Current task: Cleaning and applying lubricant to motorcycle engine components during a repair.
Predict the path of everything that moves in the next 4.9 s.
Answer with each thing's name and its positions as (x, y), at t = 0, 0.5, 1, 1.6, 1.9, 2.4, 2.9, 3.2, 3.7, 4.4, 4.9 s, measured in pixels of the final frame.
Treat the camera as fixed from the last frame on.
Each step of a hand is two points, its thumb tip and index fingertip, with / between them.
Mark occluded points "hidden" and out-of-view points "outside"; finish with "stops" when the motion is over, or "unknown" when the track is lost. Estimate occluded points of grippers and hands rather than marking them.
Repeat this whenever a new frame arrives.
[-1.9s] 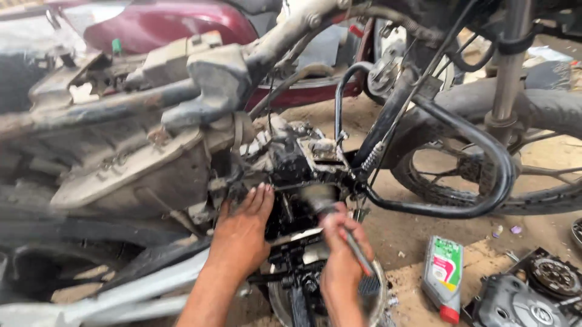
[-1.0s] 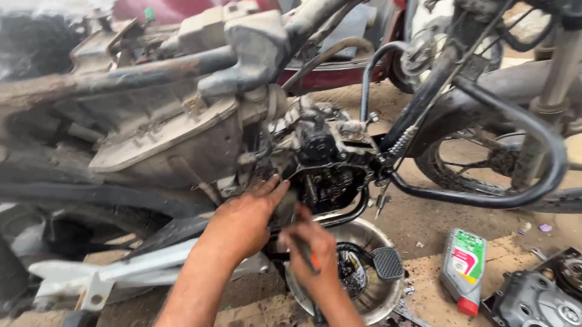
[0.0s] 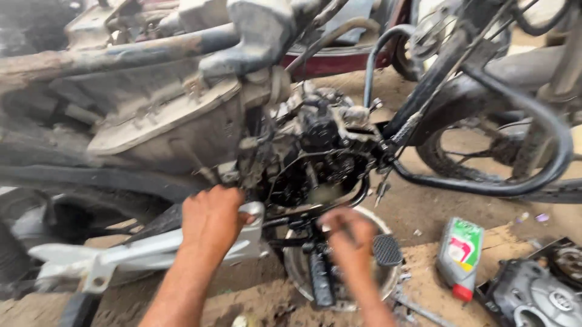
cleaning brush with orange-marked handle: (336, 216) (334, 237) (358, 256) (354, 251) (427, 255) (338, 213) (321, 221) (362, 209) (305, 234) (298, 223) (310, 222)
right hand: (332, 215)/(331, 214) (324, 244)/(328, 236) (357, 258)/(360, 253) (352, 249)/(356, 242) (411, 249)/(413, 240) (332, 216)/(326, 209) (322, 220)/(318, 216) (355, 206)/(353, 201) (305, 226)/(299, 221) (296, 230)/(291, 224) (299, 226)/(297, 220)

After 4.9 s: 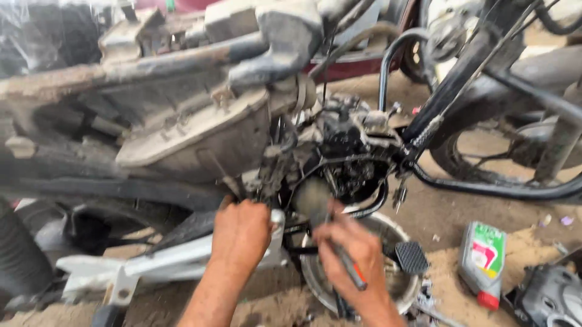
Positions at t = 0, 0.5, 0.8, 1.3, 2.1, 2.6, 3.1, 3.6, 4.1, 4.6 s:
cleaning brush with orange-marked handle: (331, 234) (305, 248) (304, 229) (307, 189) (296, 236) (310, 253) (361, 225) (425, 237) (406, 214) (419, 191)
right hand: (320, 239)/(318, 233) (308, 255)/(304, 247) (303, 232)/(298, 225) (305, 190)/(301, 184) (297, 245)/(288, 237) (311, 264)/(302, 259) (363, 224)/(357, 219) (411, 223)/(406, 219) (403, 211)/(402, 213) (411, 201)/(416, 201)

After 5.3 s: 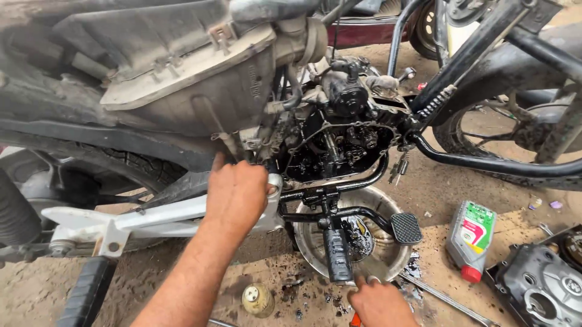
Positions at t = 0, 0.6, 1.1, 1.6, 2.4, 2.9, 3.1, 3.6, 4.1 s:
cleaning brush with orange-marked handle: (362, 295) (359, 241) stops
small yellowish plastic squeeze bottle: (257, 300) (313, 278) (385, 250) outside outside outside outside (559, 73) (549, 81)
left hand: (269, 189)/(256, 188) (254, 188)/(255, 189) (283, 172)/(270, 172) (382, 153)/(386, 130) (394, 161)/(402, 108) (408, 155)/(403, 108) (397, 148)/(390, 105) (423, 152)/(397, 113) (411, 131)/(368, 88)

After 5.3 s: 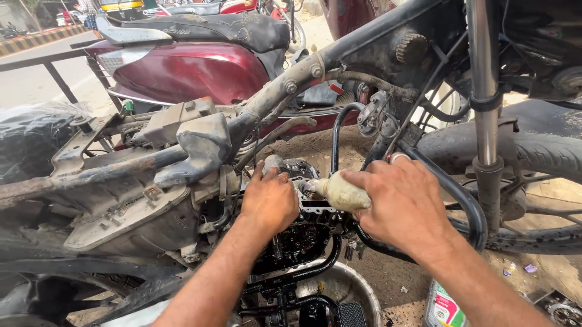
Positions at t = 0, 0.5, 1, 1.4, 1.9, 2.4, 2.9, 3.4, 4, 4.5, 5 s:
small yellowish plastic squeeze bottle: (346, 192) (333, 184) (334, 165) (329, 167) (319, 172) (365, 181) (361, 180) (359, 183) (343, 169) (342, 163) (361, 167)
left hand: (295, 198)/(285, 193) (290, 191)/(287, 186) (287, 181)/(296, 172) (285, 177)/(293, 159) (288, 177)/(294, 160) (305, 188)/(310, 182) (313, 188)/(307, 182) (311, 185)/(311, 177) (308, 182)/(316, 165) (314, 183)/(327, 170) (339, 185)/(334, 175)
right hand: (365, 214)/(342, 173) (356, 198)/(333, 164) (354, 178)/(330, 151) (351, 175)/(328, 152) (333, 181)/(318, 157) (378, 199)/(365, 169) (377, 197)/(365, 166) (384, 195)/(362, 168) (361, 175)/(344, 155) (357, 170)/(345, 151) (380, 178)/(358, 153)

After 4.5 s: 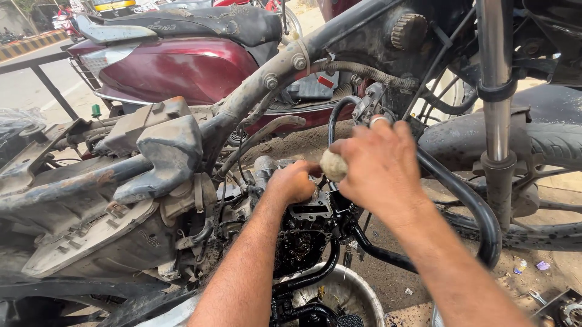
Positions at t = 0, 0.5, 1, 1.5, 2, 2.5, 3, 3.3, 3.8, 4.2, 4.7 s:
small yellowish plastic squeeze bottle: (336, 165) (357, 170) (360, 168) (369, 158) (371, 173) (351, 172) (341, 173) (339, 170) (338, 172) (349, 172) (344, 172)
dark metal connecting rod: hidden (326, 176) (321, 183) (321, 183) (321, 183) (309, 183) (303, 180) (307, 182) (306, 184) stops
left hand: (308, 185)/(322, 170) (335, 187)/(329, 175) (313, 192)/(318, 177) (301, 165)/(301, 165) (328, 315)/(331, 312) (307, 182)/(301, 172) (296, 181)/(306, 168) (304, 184)/(305, 176) (301, 184)/(308, 169) (298, 175)/(305, 169) (304, 189)/(302, 173)
right hand: (353, 173)/(339, 151) (380, 182)/(353, 153) (381, 179)/(362, 149) (373, 183)/(372, 140) (386, 183)/(375, 148) (366, 192)/(350, 158) (350, 189)/(339, 152) (354, 188)/(339, 154) (362, 186)/(333, 158) (357, 192)/(343, 159) (349, 195)/(341, 160)

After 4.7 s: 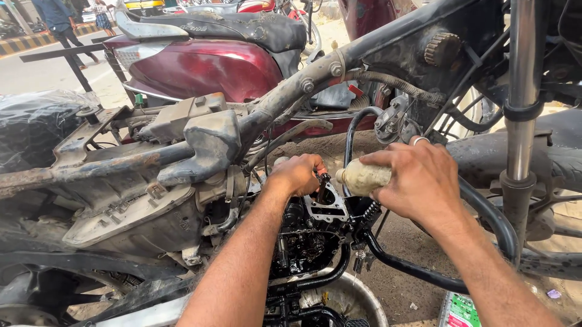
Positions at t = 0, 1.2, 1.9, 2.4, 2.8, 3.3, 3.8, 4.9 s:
small yellowish plastic squeeze bottle: (366, 177) (343, 190) (355, 183) (342, 179) (360, 180) (351, 188) (377, 200) (384, 194)
dark metal connecting rod: (322, 187) (318, 178) hidden hidden (338, 193) stops
left hand: (322, 193)/(322, 177) (304, 176)/(310, 176) (305, 173)/(303, 171) (307, 172)/(301, 166) (305, 176)/(312, 151) (341, 213)/(317, 198) (376, 242)/(349, 214) (354, 247)/(341, 206)
right hand: (368, 200)/(362, 166) (358, 202)/(343, 171) (353, 201)/(352, 171) (345, 195)/(343, 165) (364, 200)/(363, 163) (365, 206)/(353, 169) (391, 218)/(376, 178) (399, 215)/(379, 185)

